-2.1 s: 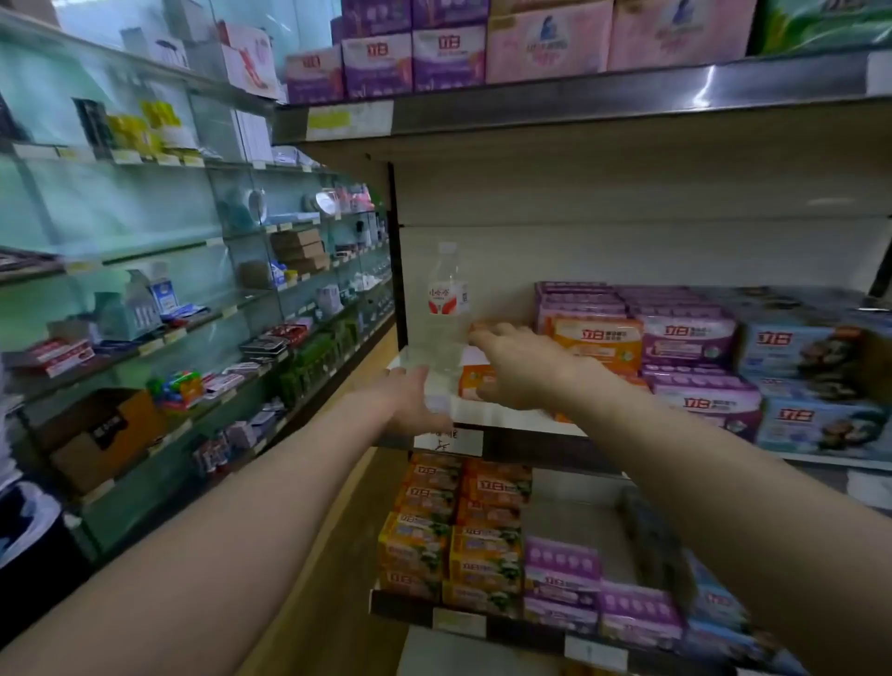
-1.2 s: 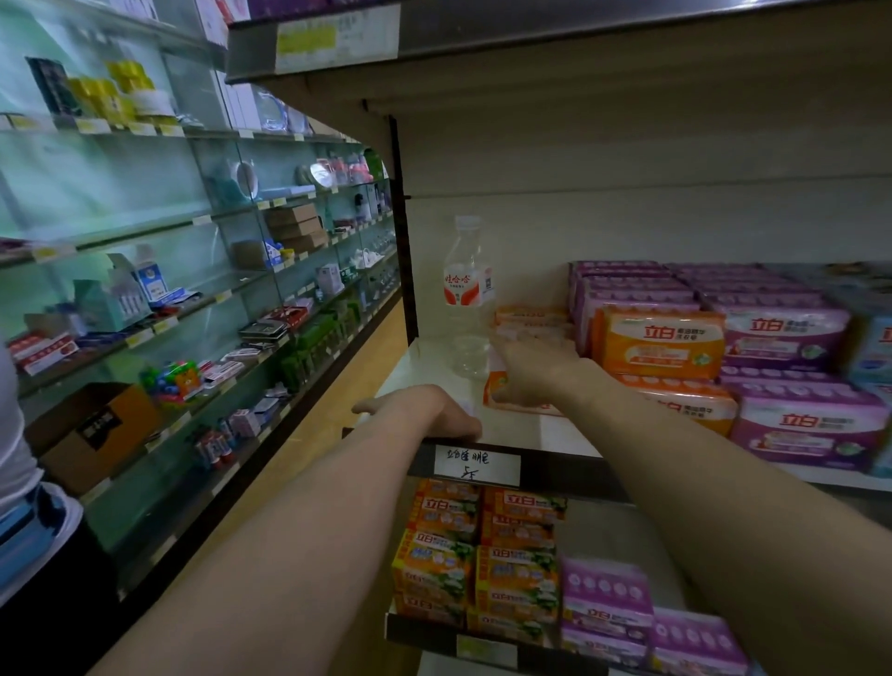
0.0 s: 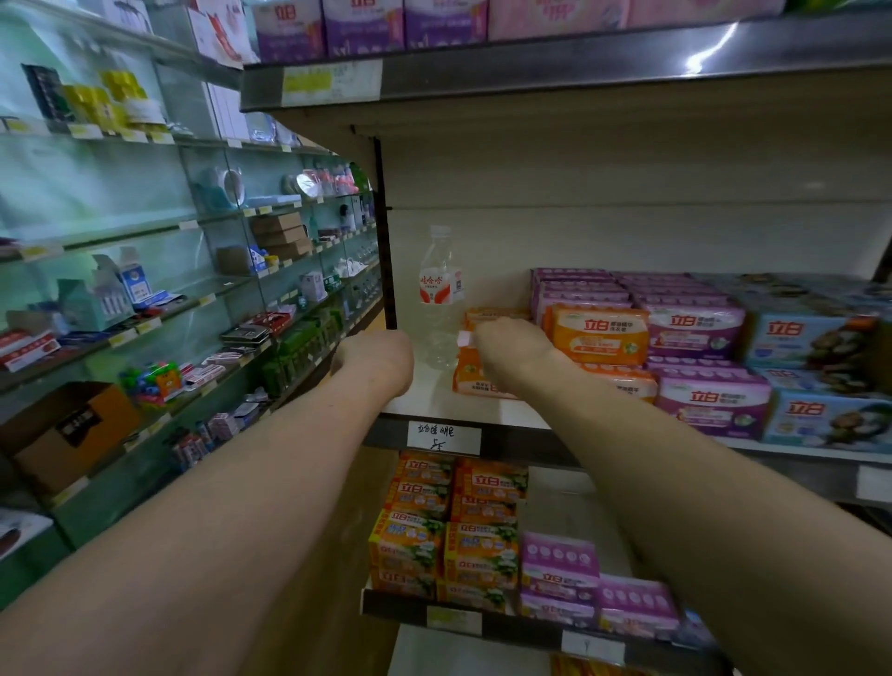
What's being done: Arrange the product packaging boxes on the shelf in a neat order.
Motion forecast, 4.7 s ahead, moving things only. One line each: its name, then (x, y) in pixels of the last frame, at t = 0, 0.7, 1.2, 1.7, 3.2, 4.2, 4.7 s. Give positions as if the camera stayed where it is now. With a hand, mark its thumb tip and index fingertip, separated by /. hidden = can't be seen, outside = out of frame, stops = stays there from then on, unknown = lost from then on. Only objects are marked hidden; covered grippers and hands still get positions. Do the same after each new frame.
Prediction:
pink cartoon packet: hidden hidden hidden hidden (214, 214) (303, 194) hidden
pink and white cartoon packet: hidden (333, 293) (187, 275) (173, 258) (230, 213) (315, 199) (333, 189)
left hand: (381, 365)/(381, 356) (261, 323)/(273, 316) (94, 278)/(104, 292) (93, 264)/(89, 276) (198, 213)/(202, 217) (295, 199)/(297, 200) (316, 190)/(318, 191)
right hand: (491, 352)/(483, 350) (370, 302)/(357, 306) (215, 277)/(214, 283) (194, 261)/(193, 265) (241, 216)/(240, 219) (324, 202)/(322, 202) (341, 190)/(339, 192)

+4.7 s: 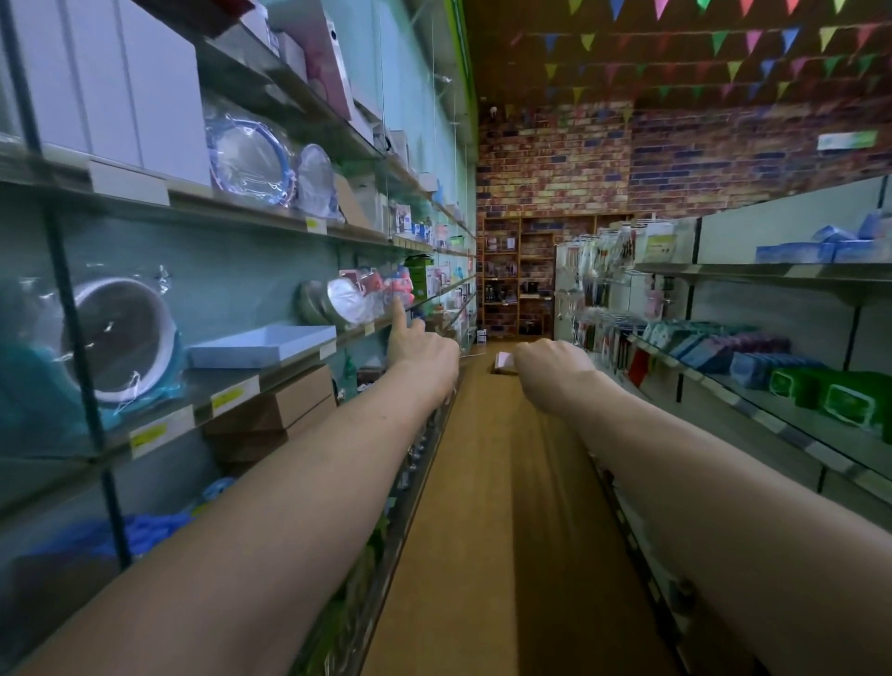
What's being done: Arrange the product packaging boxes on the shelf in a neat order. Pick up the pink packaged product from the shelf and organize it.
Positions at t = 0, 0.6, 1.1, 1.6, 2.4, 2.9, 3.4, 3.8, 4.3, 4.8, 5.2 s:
pink cartoon packet: hidden hidden (493, 308) (467, 306) (401, 301) (383, 303) (357, 304) (307, 298) (246, 306) (241, 317) (239, 322)
pink and white cartoon packet: (503, 361) (499, 333) (510, 311) (481, 308) (411, 301) (391, 302) (362, 305) (318, 302) (271, 308) (265, 313) (274, 327)
left hand: (435, 362)/(438, 362) (455, 335)/(455, 341) (476, 314)/(472, 317) (454, 309)/(450, 312) (394, 302)/(389, 306) (378, 304)/(376, 311) (351, 304)/(353, 310) (298, 298)/(299, 305) (236, 306)/(231, 312) (240, 310)/(230, 316) (235, 318)/(233, 317)
right hand: (542, 370)/(526, 372) (525, 336)/(513, 337) (530, 312)/(518, 312) (497, 308)/(487, 308) (425, 300)/(414, 297) (404, 302)/(391, 300) (373, 305)/(362, 302) (333, 300)/(319, 299) (288, 305)/(275, 304) (276, 309)/(265, 308) (280, 316)/(275, 319)

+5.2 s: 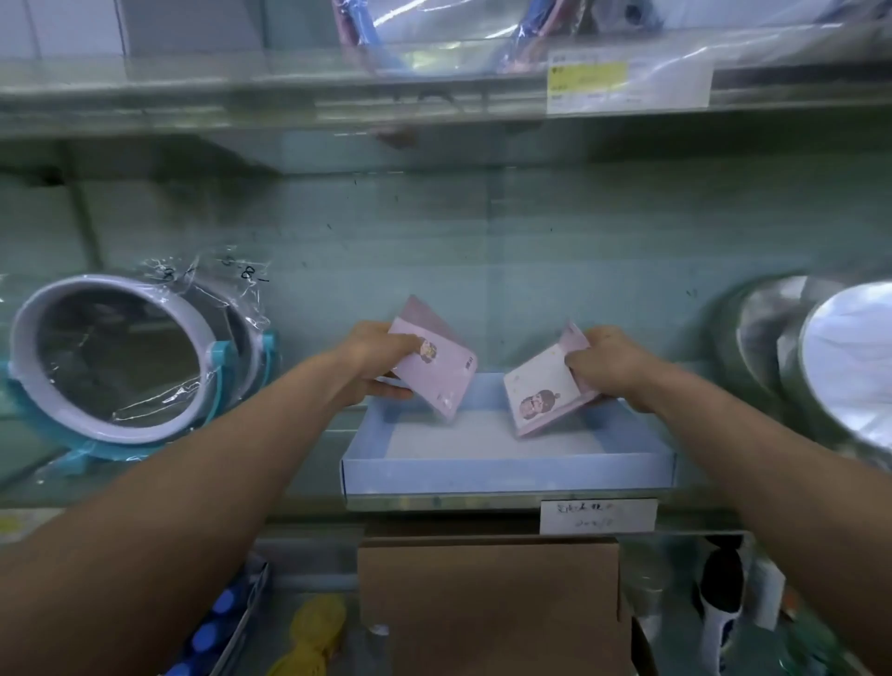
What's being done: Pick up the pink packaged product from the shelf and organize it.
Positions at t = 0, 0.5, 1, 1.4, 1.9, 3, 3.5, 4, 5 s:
pink cartoon packet: (435, 360) (438, 323) (489, 352) (488, 374) (454, 395) (448, 425) (469, 425) (476, 426) (441, 438)
pink and white cartoon packet: (548, 385) (531, 368) (543, 345) (538, 341) (510, 389) (527, 435) (515, 424) (509, 425) (529, 433)
left hand: (425, 351)/(426, 348) (421, 315)/(423, 317) (460, 376)/(494, 349) (454, 363)/(466, 355) (502, 352)/(487, 363) (437, 440)/(446, 415) (441, 416)/(475, 412) (450, 414)/(476, 416) (400, 395)/(402, 400)
right hand: (577, 363)/(558, 367) (565, 364)/(546, 359) (525, 322)/(512, 335) (498, 357)/(494, 341) (491, 357)/(499, 345) (519, 448)/(508, 417) (531, 427)/(506, 420) (542, 420)/(528, 435) (470, 406)/(473, 412)

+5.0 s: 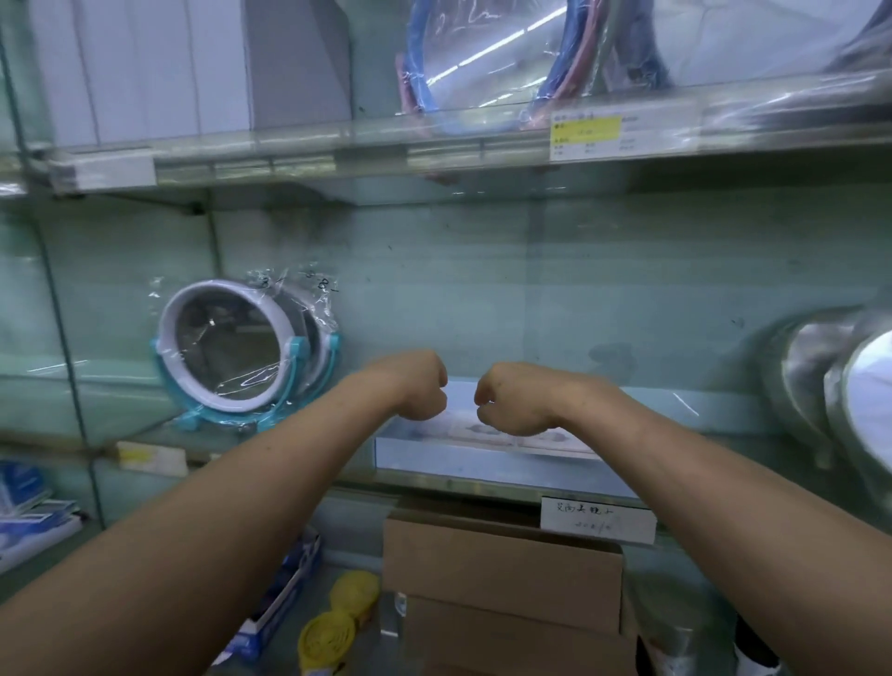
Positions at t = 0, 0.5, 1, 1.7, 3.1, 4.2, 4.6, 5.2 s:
left hand: (433, 392)/(435, 397) (358, 394)/(360, 372) (185, 418)/(207, 394) outside outside/(3, 333) outside outside outside
right hand: (490, 406)/(496, 414) (391, 401)/(397, 409) (204, 422)/(209, 432) outside (22, 349)/(30, 352) outside outside outside

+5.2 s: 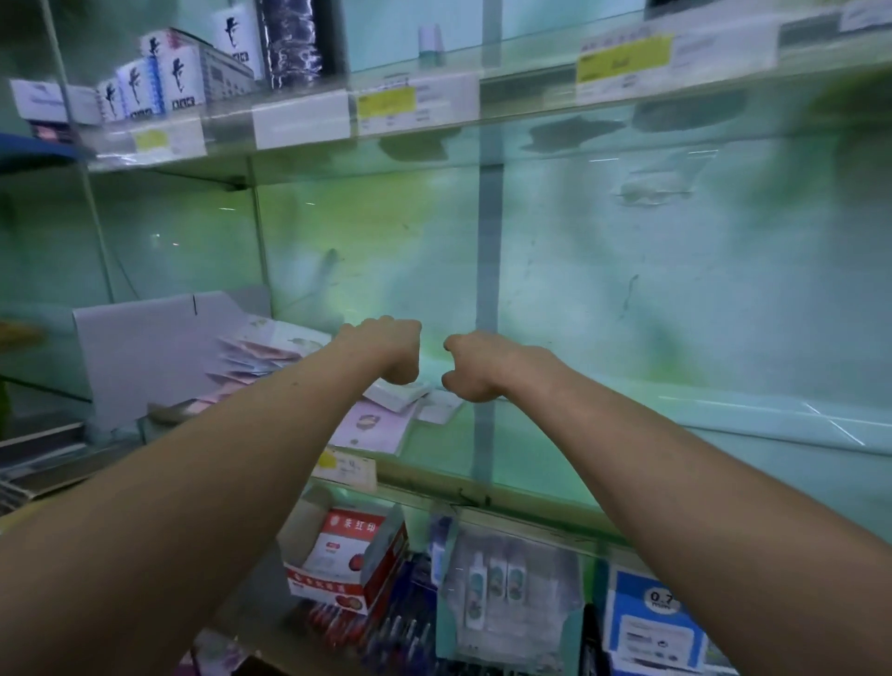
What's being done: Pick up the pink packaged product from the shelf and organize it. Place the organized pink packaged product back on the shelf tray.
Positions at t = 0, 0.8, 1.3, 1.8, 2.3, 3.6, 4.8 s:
pink packet with cartoon figure: hidden (373, 390) (409, 344) (421, 331) (413, 349) (595, 400) hidden
lilac-pink cartoon packet: (371, 425) (371, 425) (371, 425) (371, 425) (375, 426) (414, 381) hidden
left hand: (400, 363)/(407, 333) (356, 365)/(377, 330) (404, 338)/(402, 337) (407, 339)/(410, 330) (424, 399)/(391, 382) (486, 368)/(504, 394) unknown
right hand: (454, 373)/(448, 345) (373, 416)/(385, 397) (434, 329)/(422, 331) (443, 348)/(436, 350) (452, 356)/(445, 365) (677, 419)/(639, 407) unknown

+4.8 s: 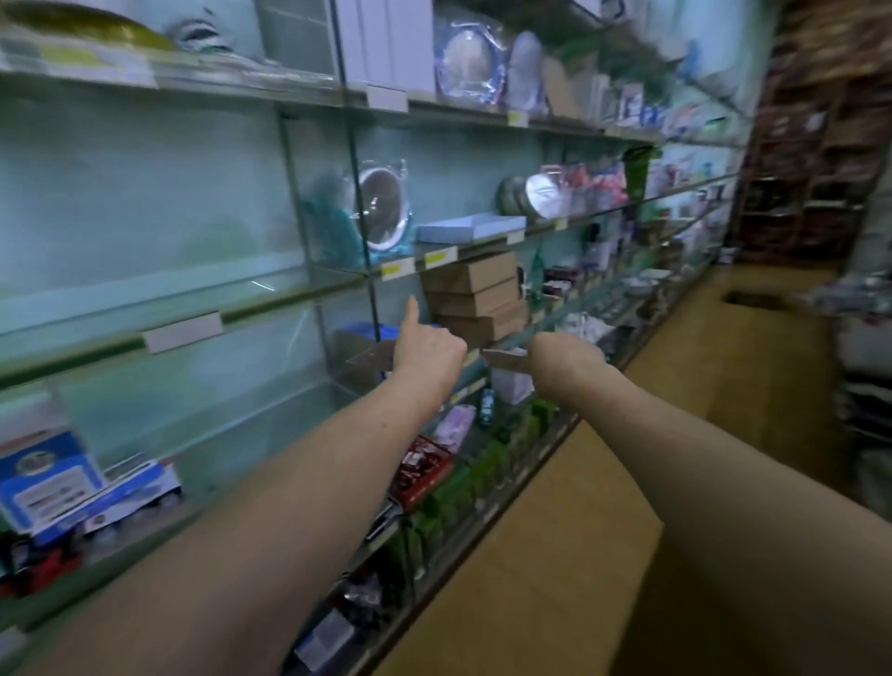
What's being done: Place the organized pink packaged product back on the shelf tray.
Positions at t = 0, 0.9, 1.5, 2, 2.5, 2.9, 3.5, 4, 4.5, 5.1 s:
pink packet with cartoon figure: (506, 360) (603, 314) (632, 279) (645, 244) (592, 209) (548, 194) (495, 195) (476, 193) (464, 198) (466, 200)
lilac-pink cartoon packet: (371, 360) (498, 300) (554, 266) (590, 235) (559, 200) (517, 182) (488, 183) (481, 202) (468, 212) (485, 205)
left hand: (437, 349)/(435, 371) (536, 299)/(536, 312) (580, 269)/(583, 277) (602, 236)/(607, 245) (564, 203)/(570, 211) (518, 183)/(521, 190) (469, 187)/(472, 189) (453, 196)/(463, 199) (443, 215)/(450, 209) (456, 187)/(466, 203)
right hand: (542, 369)/(537, 369) (634, 315)/(624, 318) (657, 281)/(648, 280) (672, 243)/(661, 246) (617, 211)/(605, 212) (569, 195)/(558, 193) (512, 195)/(501, 196) (489, 197)/(484, 197) (470, 198)/(465, 193) (470, 202)/(469, 198)

